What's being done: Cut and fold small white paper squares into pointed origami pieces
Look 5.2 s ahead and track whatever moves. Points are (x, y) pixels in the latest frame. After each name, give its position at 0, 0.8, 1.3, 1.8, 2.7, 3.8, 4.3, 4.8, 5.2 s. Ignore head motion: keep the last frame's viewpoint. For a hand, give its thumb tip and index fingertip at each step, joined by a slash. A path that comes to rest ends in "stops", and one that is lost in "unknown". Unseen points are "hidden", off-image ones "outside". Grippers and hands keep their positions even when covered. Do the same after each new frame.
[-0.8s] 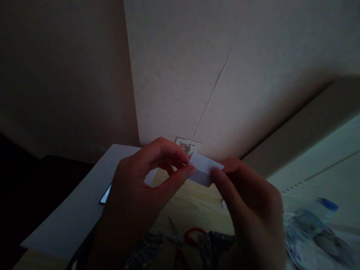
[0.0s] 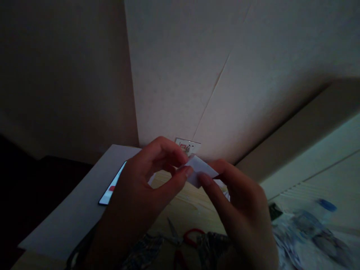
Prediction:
small folded white paper: (199, 171) (199, 175) (199, 173) (199, 173) (193, 172) (196, 166) (193, 168) (206, 166) (202, 166)
left hand: (188, 167)/(185, 166) (191, 164)/(195, 167) (186, 162)/(191, 166) (188, 164)/(186, 161) (189, 161)/(190, 153) (199, 174)/(199, 158) (193, 162)/(197, 167) (201, 174)/(204, 163) (186, 163)/(189, 157)
right hand: (198, 173)/(197, 187) (207, 166)/(203, 187) (207, 165)/(202, 186) (194, 181)/(199, 171) (187, 188)/(190, 184) (203, 171)/(200, 177) (198, 170)/(198, 179) (205, 171)/(220, 158) (203, 172)/(212, 162)

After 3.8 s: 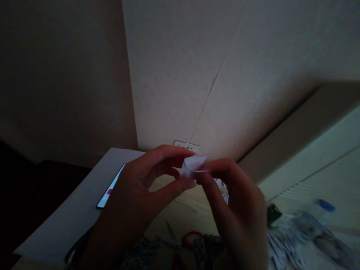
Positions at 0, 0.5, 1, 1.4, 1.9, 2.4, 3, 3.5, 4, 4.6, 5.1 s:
small folded white paper: (193, 168) (190, 170) (203, 168) (198, 167) (196, 168) (198, 170) (198, 169) (197, 171) (194, 173) (194, 170) (195, 164)
left hand: (196, 176)/(195, 160) (190, 164)/(194, 169) (198, 175)/(200, 165) (183, 165)/(186, 159) (185, 166)/(194, 166) (182, 166)/(197, 165) (190, 165)/(192, 170) (188, 168)/(190, 167) (190, 169)/(195, 173) (189, 168)/(194, 161) (188, 168)/(190, 163)
right hand: (200, 172)/(197, 178) (195, 172)/(195, 180) (202, 172)/(215, 160) (200, 173)/(208, 164) (198, 174)/(207, 168) (198, 173)/(205, 167) (200, 169)/(197, 177) (206, 169)/(201, 176) (205, 169)/(197, 181) (203, 171)/(201, 173) (198, 173)/(211, 155)

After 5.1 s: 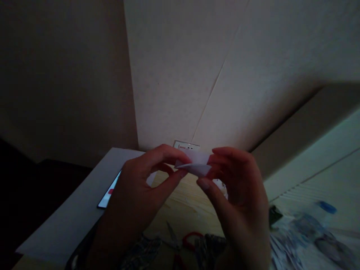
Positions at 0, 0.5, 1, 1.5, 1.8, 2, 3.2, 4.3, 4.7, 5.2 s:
small folded white paper: (195, 164) (190, 176) (191, 174) (189, 171) (190, 171) (190, 172) (189, 172) (191, 178) (196, 180) (198, 177)
left hand: (188, 168)/(190, 163) (176, 170)/(191, 176) (181, 163)/(195, 166) (180, 162)/(191, 165) (184, 167)/(192, 166) (181, 164)/(191, 164) (182, 164)/(193, 163) (185, 168)/(195, 166) (188, 171)/(201, 169) (187, 170)/(202, 168)
right hand: (198, 173)/(211, 155) (206, 173)/(200, 180) (204, 176)/(200, 178) (194, 177)/(195, 170) (193, 178)/(194, 167) (195, 179)/(194, 168) (194, 180)/(193, 166) (197, 180)/(196, 180) (203, 181)/(201, 186) (207, 175)/(210, 182)

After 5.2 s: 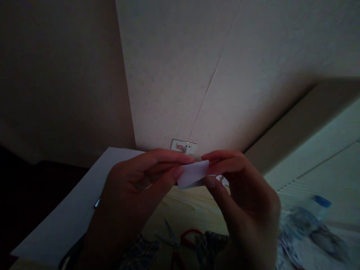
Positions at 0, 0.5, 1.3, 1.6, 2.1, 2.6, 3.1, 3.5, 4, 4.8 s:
small folded white paper: (193, 175) (194, 179) (193, 178) (193, 180) (192, 182) (191, 186) (188, 187) (191, 182) (189, 180) (193, 181)
left hand: (182, 168)/(197, 165) (189, 168)/(202, 171) (187, 173)/(203, 170) (190, 172)/(203, 175) (187, 167)/(202, 173) (188, 174)/(194, 183) (189, 177)/(192, 188) (183, 175)/(185, 186) (181, 172)/(182, 182) (183, 176)/(182, 188)
right hand: (203, 172)/(206, 179) (203, 170)/(205, 178) (204, 169)/(206, 180) (201, 169)/(205, 182) (202, 171)/(206, 181) (196, 172)/(198, 179) (196, 173)/(196, 183) (202, 172)/(203, 181) (188, 176)/(189, 185) (199, 174)/(201, 187)

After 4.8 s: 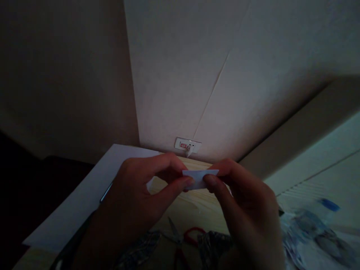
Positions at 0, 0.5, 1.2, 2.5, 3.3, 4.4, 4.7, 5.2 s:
left hand: (190, 174)/(188, 186) (179, 170)/(198, 163) (190, 167)/(194, 175) (178, 168)/(189, 180) (191, 172)/(193, 174) (191, 167)/(192, 177) (205, 154)/(204, 155) (187, 169)/(192, 174)
right hand: (205, 173)/(207, 185) (216, 170)/(213, 185) (207, 178)/(204, 178) (211, 179)/(200, 185) (201, 171)/(203, 180) (206, 174)/(206, 183) (218, 173)/(218, 180) (209, 172)/(211, 180)

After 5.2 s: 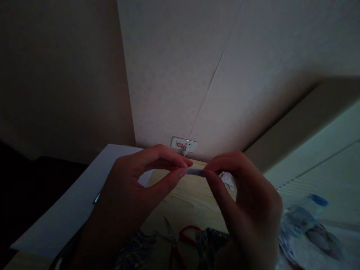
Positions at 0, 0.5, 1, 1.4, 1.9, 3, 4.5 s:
small folded white paper: (196, 173) (190, 178) (208, 182) (196, 177) (187, 179) (197, 176) (188, 171)
left hand: (182, 167)/(186, 171) (187, 171)/(193, 178) (175, 167)/(182, 172) (184, 169)/(189, 177) (185, 174)/(192, 181) (185, 165)/(190, 173) (185, 162)/(187, 166)
right hand: (204, 169)/(205, 177) (200, 173)/(199, 184) (227, 179)/(230, 188) (208, 174)/(207, 185) (199, 175)/(201, 189) (209, 171)/(208, 183) (201, 171)/(201, 183)

